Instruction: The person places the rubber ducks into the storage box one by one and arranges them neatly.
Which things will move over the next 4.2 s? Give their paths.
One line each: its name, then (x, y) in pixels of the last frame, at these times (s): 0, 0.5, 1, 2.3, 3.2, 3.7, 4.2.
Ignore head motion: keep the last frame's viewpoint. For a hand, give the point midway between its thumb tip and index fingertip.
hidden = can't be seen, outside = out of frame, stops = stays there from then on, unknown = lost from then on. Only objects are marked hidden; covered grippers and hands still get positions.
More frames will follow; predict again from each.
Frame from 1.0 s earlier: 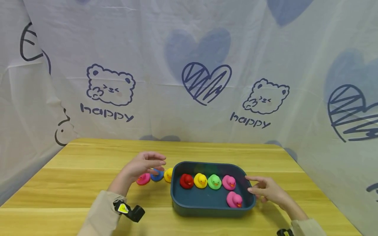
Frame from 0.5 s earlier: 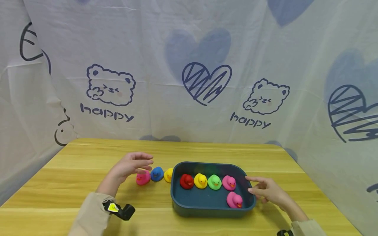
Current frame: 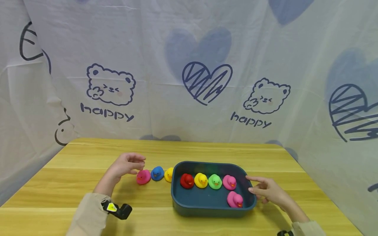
pink rubber duck: (144, 177) (144, 177) (144, 177) (147, 168) (167, 161) (179, 161) (196, 165)
left hand: (146, 160) (145, 164) (145, 167) (150, 167) (168, 160) (178, 161) (194, 161)

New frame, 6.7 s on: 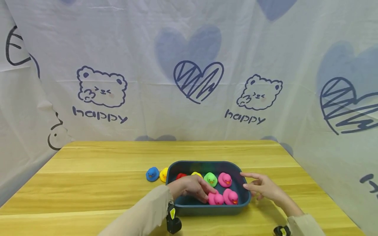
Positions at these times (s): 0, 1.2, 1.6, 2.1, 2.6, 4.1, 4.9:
left hand: (209, 191) (203, 178) (200, 173) (194, 169) (182, 162) (154, 160) (153, 167)

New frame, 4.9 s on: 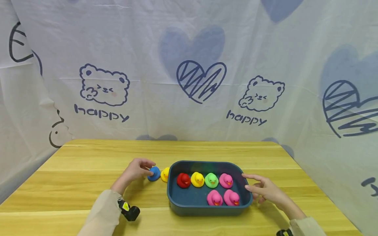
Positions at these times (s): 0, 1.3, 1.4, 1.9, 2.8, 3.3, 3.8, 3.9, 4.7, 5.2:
blue rubber duck: (154, 174) (152, 167) (152, 166) (156, 162) (170, 160) (179, 163) (190, 169) (191, 170) (201, 179) (202, 190)
left hand: (155, 166) (153, 165) (154, 164) (159, 159) (170, 159) (178, 160) (188, 165) (190, 166) (197, 176) (198, 183)

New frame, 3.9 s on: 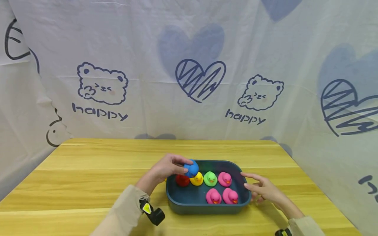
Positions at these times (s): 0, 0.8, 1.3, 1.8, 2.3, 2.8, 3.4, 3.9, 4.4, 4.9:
blue rubber duck: (191, 169) (200, 178) (201, 189) (201, 194) stops
left hand: (189, 165) (196, 175) (197, 182) (197, 186) (196, 186) (193, 184) (191, 171) (182, 163) (172, 157) (166, 158)

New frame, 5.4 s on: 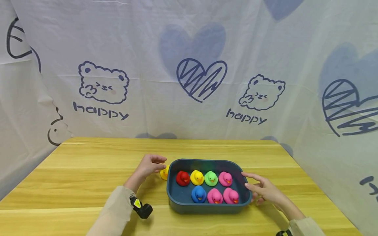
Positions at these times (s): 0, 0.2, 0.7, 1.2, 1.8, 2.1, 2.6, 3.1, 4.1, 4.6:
yellow rubber duck: (165, 172) (165, 172) (165, 173) (165, 173) (164, 167) (165, 165) (166, 162) (164, 160) (168, 153) (176, 158)
left hand: (166, 161) (166, 162) (167, 167) (167, 169) (166, 164) (166, 163) (167, 159) (165, 156) (166, 148) (174, 151)

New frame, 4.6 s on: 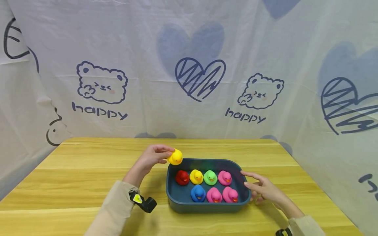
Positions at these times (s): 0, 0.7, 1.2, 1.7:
yellow rubber duck: (175, 157) (184, 168) (188, 184) hidden
left hand: (173, 151) (182, 161) (187, 174) unknown

